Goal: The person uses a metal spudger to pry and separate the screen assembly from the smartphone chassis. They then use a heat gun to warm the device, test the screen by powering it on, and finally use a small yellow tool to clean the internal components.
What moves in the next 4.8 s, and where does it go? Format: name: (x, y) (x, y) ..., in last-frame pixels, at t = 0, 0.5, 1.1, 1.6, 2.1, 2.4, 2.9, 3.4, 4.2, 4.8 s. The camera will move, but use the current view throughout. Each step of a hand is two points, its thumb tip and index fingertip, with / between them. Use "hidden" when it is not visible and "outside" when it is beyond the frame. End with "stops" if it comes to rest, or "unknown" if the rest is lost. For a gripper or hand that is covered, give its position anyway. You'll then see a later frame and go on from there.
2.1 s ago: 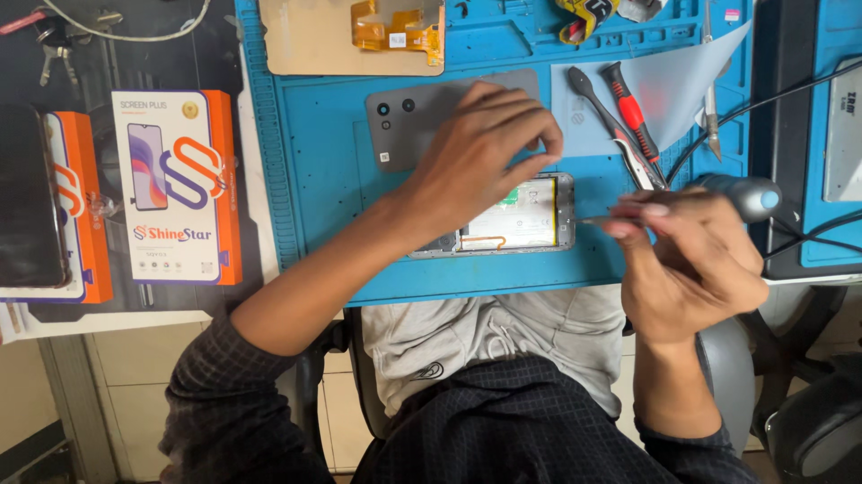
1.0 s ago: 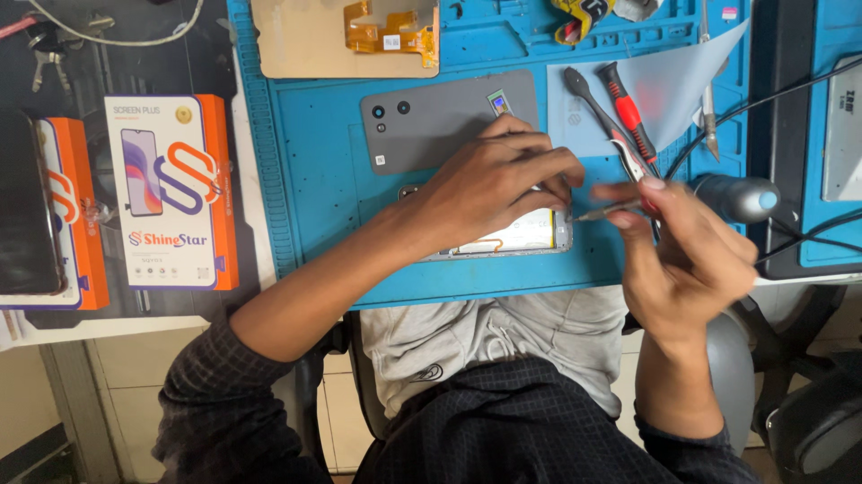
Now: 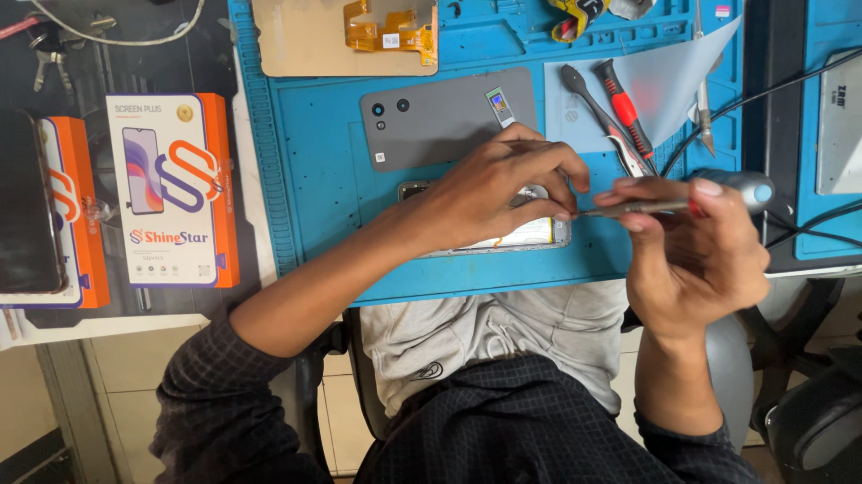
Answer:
opened smartphone chassis: (496, 229) (495, 225) (494, 219) (494, 218) (489, 217) (483, 214) (483, 214) (483, 214) (495, 218) (496, 210)
silver screwdriver with red cap: (644, 207) (613, 230) (600, 249) (599, 248) (597, 246) (602, 249) (600, 244) (598, 243) (669, 235) outside
left hand: (567, 218)/(578, 185) (567, 204)/(578, 178) (564, 176)/(564, 156) (568, 171)/(565, 155) (562, 163)/(559, 144) (486, 47)/(482, 36) (491, 90)/(487, 79) (493, 95)/(491, 84) (564, 189)/(550, 171) (565, 177)/(550, 174)
right hand: (639, 206)/(693, 176) (607, 224)/(638, 198) (613, 246)/(610, 236) (571, 262)/(610, 238) (602, 245)/(620, 240) (613, 242)/(621, 245) (593, 241)/(625, 225) (604, 237)/(615, 226) (689, 246)/(746, 224) (856, 105)/outside

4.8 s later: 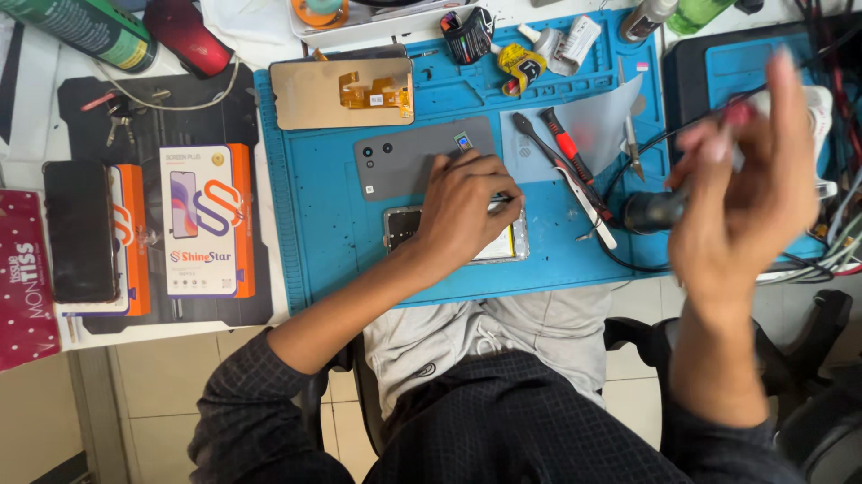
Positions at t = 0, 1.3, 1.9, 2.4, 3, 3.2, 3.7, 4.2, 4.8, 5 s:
silver screwdriver with red cap: (721, 134) hidden (708, 238) (560, 370) (566, 364) (568, 366) (571, 357) (583, 347) (589, 340) (582, 337)
blue rotary glue-removal tool: hidden hidden (668, 275) (539, 359) (544, 353) (546, 355) (549, 347) (561, 338) (568, 328) (561, 326)
left hand: (522, 207)/(510, 205) (451, 246)/(442, 214) (492, 259)/(482, 204) (511, 267)/(504, 199) (511, 268)/(502, 202) (510, 268)/(501, 203) (510, 271)/(500, 206) (502, 279)/(492, 192) (470, 285)/(469, 190) (468, 285)/(469, 191)
right hand: (710, 144)/(761, 91) (667, 1)/outside (641, 259)/(643, 234) (525, 366)/(542, 316) (531, 358)/(552, 313) (532, 360)/(556, 315) (534, 351)/(557, 320) (543, 344)/(573, 318) (546, 343)/(575, 308) (543, 342)/(572, 307)

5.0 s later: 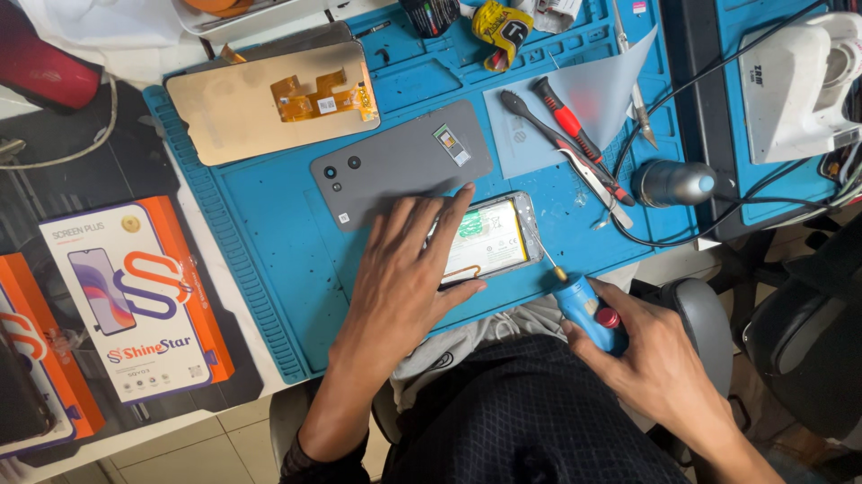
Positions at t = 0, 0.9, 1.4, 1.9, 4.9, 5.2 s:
silver screwdriver with red cap: (606, 317) (595, 320) (595, 322) (588, 321) hidden hidden
blue rotary glue-removal tool: (582, 309) (573, 314) (573, 315) (565, 316) hidden hidden
left hand: (481, 292)/(464, 190) (483, 292)/(463, 192) (482, 292)/(464, 193) (483, 292)/(465, 194) (425, 307)/(384, 206) (420, 300)/(391, 212)
right hand: (569, 332)/(586, 285) (553, 330)/(576, 288) (553, 331)/(576, 287) (552, 337)/(567, 289) unknown

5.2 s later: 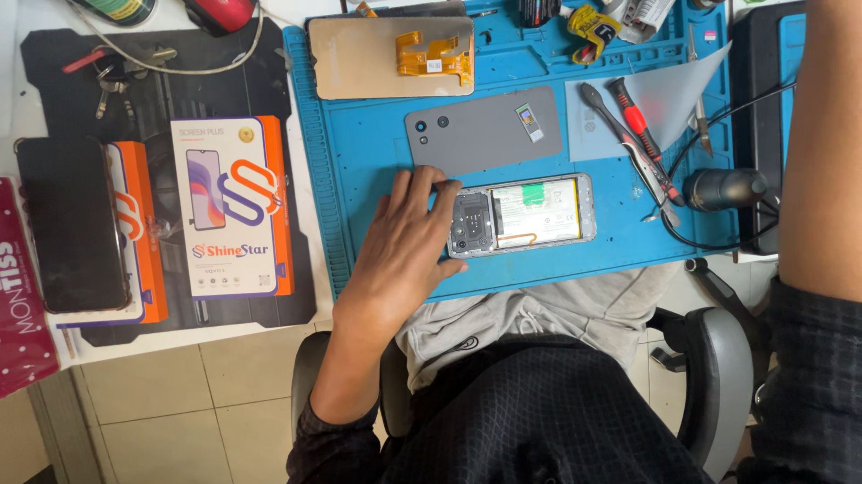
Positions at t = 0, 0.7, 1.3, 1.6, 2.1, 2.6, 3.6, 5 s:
opened smartphone chassis: (520, 215) (521, 219) (546, 219) (557, 213) (529, 199) (461, 223) (516, 155) (549, 117)
silver screwdriver with red cap: hidden hidden (585, 106) (603, 119) (622, 101) stops
left hand: (458, 272)/(453, 182) (458, 272)/(455, 191) (499, 278)/(498, 173) (518, 271)/(503, 165) (497, 216)/(466, 159) (442, 198)/(424, 158) (508, 158)/(514, 141) (537, 194)/(527, 186)

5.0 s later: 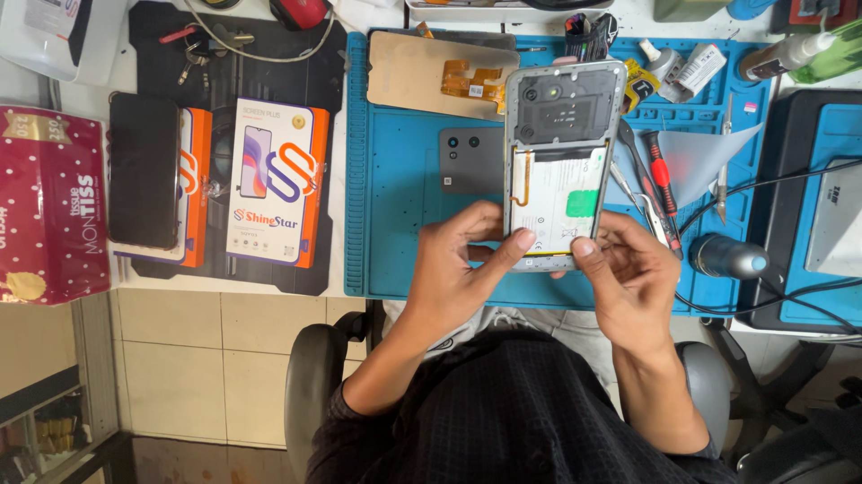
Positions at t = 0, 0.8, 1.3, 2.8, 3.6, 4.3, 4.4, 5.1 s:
opened smartphone chassis: (559, 167) (589, 182) (585, 181) (550, 211) (549, 213) (548, 214) (550, 212) (552, 219)
left hand: (531, 235)/(525, 225) (533, 243)/(540, 227) (539, 245)/(530, 222) (516, 208)/(519, 204) (515, 213)/(518, 204) (442, 178)/(450, 173) (442, 177)/(441, 180) (519, 219)/(507, 210)
right hand: (577, 244)/(575, 214) (606, 206)/(600, 187) (596, 209)/(594, 190) (569, 228)/(570, 217) (567, 228)/(567, 215) (572, 230)/(568, 218) (574, 229)/(571, 216) (585, 212)/(580, 230)

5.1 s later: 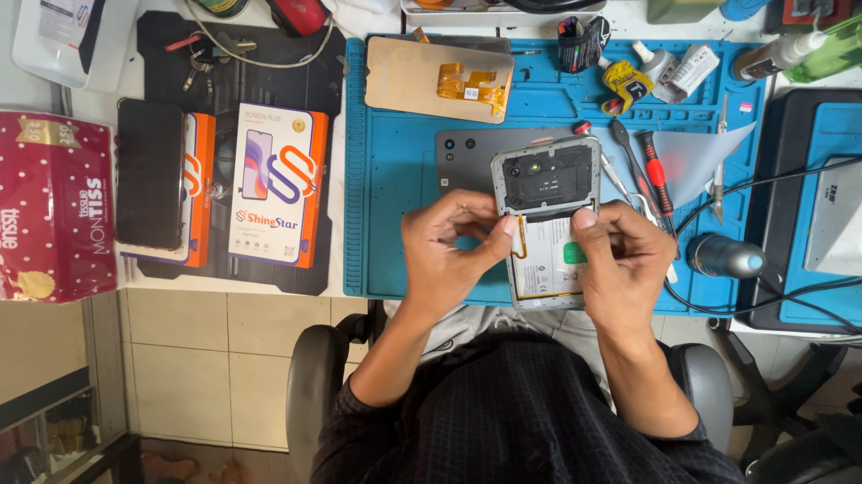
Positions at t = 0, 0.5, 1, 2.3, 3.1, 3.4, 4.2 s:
opened smartphone chassis: (548, 222) (534, 213) (546, 205) (547, 170) (578, 184) (576, 189) (538, 196)
left hand: (514, 222)/(503, 214) (489, 197)/(485, 173) (413, 174)/(419, 177) (503, 244)/(498, 204) (525, 243)/(518, 225) (528, 244)/(519, 231) (510, 197)/(501, 195)
right hand: (581, 215)/(577, 233) (549, 239)/(552, 191) (543, 265)/(558, 179) (564, 241)/(599, 153) (599, 194)/(593, 174) (602, 191)/(593, 174) (572, 200)/(571, 158)

